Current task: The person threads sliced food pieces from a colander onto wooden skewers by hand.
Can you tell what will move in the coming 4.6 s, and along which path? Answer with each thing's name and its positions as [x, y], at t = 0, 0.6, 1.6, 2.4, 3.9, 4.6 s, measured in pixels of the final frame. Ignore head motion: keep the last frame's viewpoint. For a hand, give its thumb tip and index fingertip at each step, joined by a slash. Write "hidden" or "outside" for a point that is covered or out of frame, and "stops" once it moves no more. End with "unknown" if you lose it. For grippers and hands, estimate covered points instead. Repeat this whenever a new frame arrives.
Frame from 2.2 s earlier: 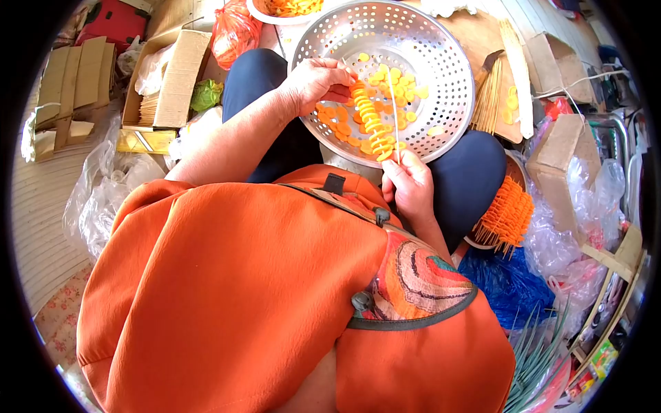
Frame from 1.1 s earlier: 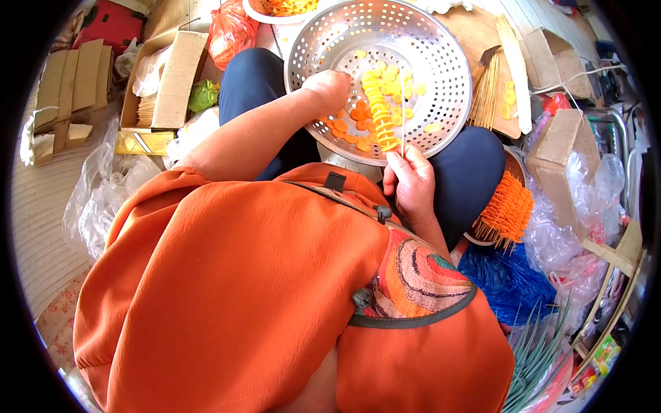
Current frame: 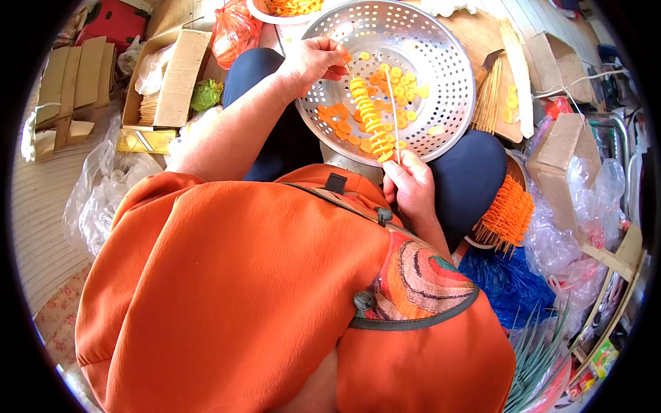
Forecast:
left hand: [346, 59]/[345, 57] [353, 73]/[353, 74] [346, 66]/[344, 69] [341, 51]/[339, 50] [329, 111]/[326, 102] [346, 58]/[347, 57]

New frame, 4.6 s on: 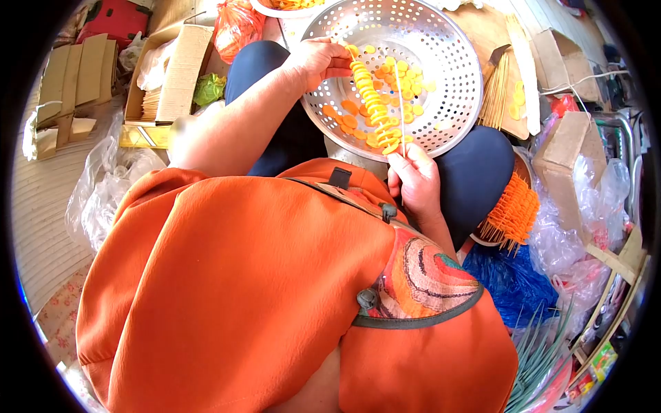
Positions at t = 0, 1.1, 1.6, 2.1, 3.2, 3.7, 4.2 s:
wooden skewer full of carrot slices: [373, 104] [376, 107] [381, 107] [403, 99] [378, 104] stops
thin wooden skewer: [401, 108] [401, 110] [407, 109] [427, 126] [406, 111] stops
left hand: [350, 51]/[351, 50] [357, 60]/[359, 63] [356, 60]/[359, 61] [378, 82]/[377, 76] [355, 50]/[357, 50] [355, 53]/[356, 53] [360, 58]/[363, 63]
right hand: [392, 154]/[388, 157] [393, 156]/[389, 160] [396, 152]/[393, 155] [412, 147]/[406, 150] [395, 153]/[392, 157] stops

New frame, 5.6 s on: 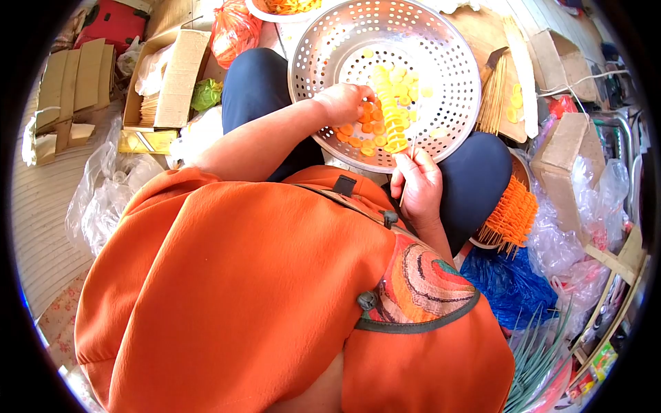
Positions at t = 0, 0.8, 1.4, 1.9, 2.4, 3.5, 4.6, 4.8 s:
wooden skewer full of carrot slices: [389, 110] [386, 111] [384, 113] [382, 112] [373, 108] [370, 111] [371, 118] [371, 118]
thin wooden skewer: [416, 131] [413, 131] [411, 127] [410, 122] [404, 115] [400, 115] [395, 117] [395, 118]
left hand: [360, 110]/[369, 103] [360, 112]/[360, 108] [358, 91]/[355, 87] [360, 85]/[358, 82] [350, 61]/[352, 62] [347, 58]/[349, 57] [355, 71]/[356, 71] [355, 71]/[356, 72]
right hand: [400, 154]/[397, 159] [398, 154]/[395, 161] [397, 156]/[396, 164] [396, 155]/[394, 163] [391, 159]/[388, 162] [388, 161]/[385, 164] stops

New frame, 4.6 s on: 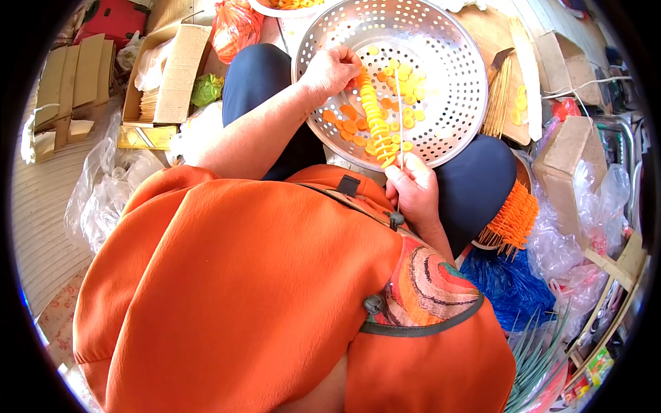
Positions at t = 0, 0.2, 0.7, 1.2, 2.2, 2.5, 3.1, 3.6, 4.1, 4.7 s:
wooden skewer full of carrot slices: [375, 118] [375, 118] [375, 117] [376, 119] [377, 114] [378, 114] [387, 111] [417, 105] [403, 112] [379, 115]
thin wooden skewer: [400, 118] [399, 118] [394, 120] [392, 121] [395, 116] [397, 116] [412, 115] [433, 132] [425, 128] [401, 119]
left hand: [358, 69]/[360, 69] [359, 69]/[360, 69] [359, 80]/[361, 75] [363, 88]/[366, 81] [362, 71]/[366, 69] [361, 73]/[366, 72] [361, 70]/[367, 69] [385, 105]/[382, 101] [381, 88]/[378, 87] [359, 54]/[359, 53]
right hand: [390, 166]/[386, 169] [389, 167]/[386, 168] [387, 164]/[385, 168] [385, 162]/[385, 167] [388, 161]/[387, 164] [391, 161]/[389, 164] [400, 157]/[396, 159] [417, 154]/[412, 154] [409, 164]/[405, 166] [395, 170]/[390, 174]

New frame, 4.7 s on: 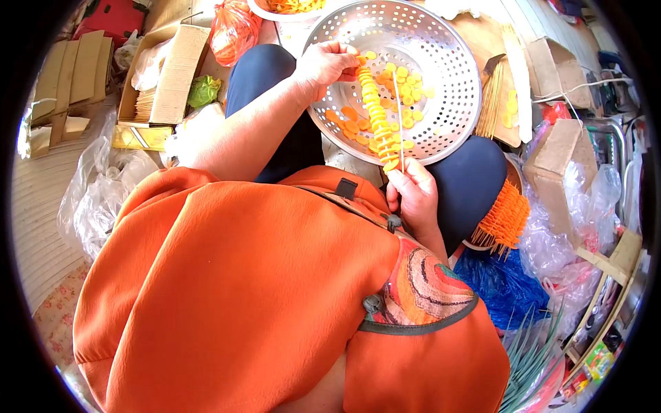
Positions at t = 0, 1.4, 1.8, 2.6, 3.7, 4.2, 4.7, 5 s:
wooden skewer full of carrot slices: [377, 117] [535, 155] [516, 218] [517, 216] hidden hidden hidden hidden
thin wooden skewer: [399, 120] [549, 176] [523, 228] [539, 213] [404, 110] [384, 120] [377, 115] [377, 117]
round carrot slice: hidden hidden hidden hidden hidden [356, 79] [359, 63] [363, 70]
left hand: [358, 58]/[358, 57] [363, 107]/[364, 106] [364, 111]/[364, 111] [355, 125]/[356, 124] [358, 126]/[347, 114] [367, 87]/[365, 87] [354, 63]/[354, 61] [360, 70]/[358, 70]
right hand: [392, 169]/[388, 173] [515, 206]/[509, 199] [502, 242]/[499, 239] [517, 236]/[511, 231] [413, 152]/[403, 147] [400, 160]/[390, 159] [396, 162]/[385, 161] [395, 163]/[386, 162]

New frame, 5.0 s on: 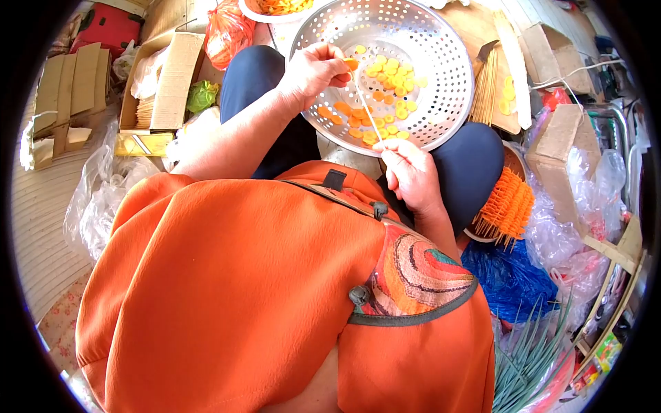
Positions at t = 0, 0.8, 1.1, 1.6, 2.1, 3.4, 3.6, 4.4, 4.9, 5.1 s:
thin wooden skewer: [366, 108] [373, 85] [382, 92] [379, 92] [375, 94] [362, 105] [371, 102] [398, 95] hidden hidden
round carrot slice: [350, 64] [397, 134] [394, 135] [393, 136] [390, 136] [383, 146] [389, 142] [402, 132] hidden hidden
round carrot slice: hidden hidden hidden hidden hidden [337, 43] [366, 80] [402, 122] hidden hidden
left hand: [347, 64]/[345, 64] [383, 129]/[384, 126] [332, 98]/[330, 90] [325, 118]/[319, 109] [329, 111]/[330, 107] [337, 46]/[335, 43] [362, 88]/[365, 84] [372, 104]/[375, 98] [361, 118]/[361, 115] [359, 125]/[355, 122]
right hand: [387, 154]/[377, 153] [395, 145]/[386, 147] [399, 144]/[389, 143] [398, 144]/[388, 145] [395, 146]/[385, 147] [390, 154]/[382, 159] [394, 150]/[385, 153] [405, 142]/[396, 142] unknown

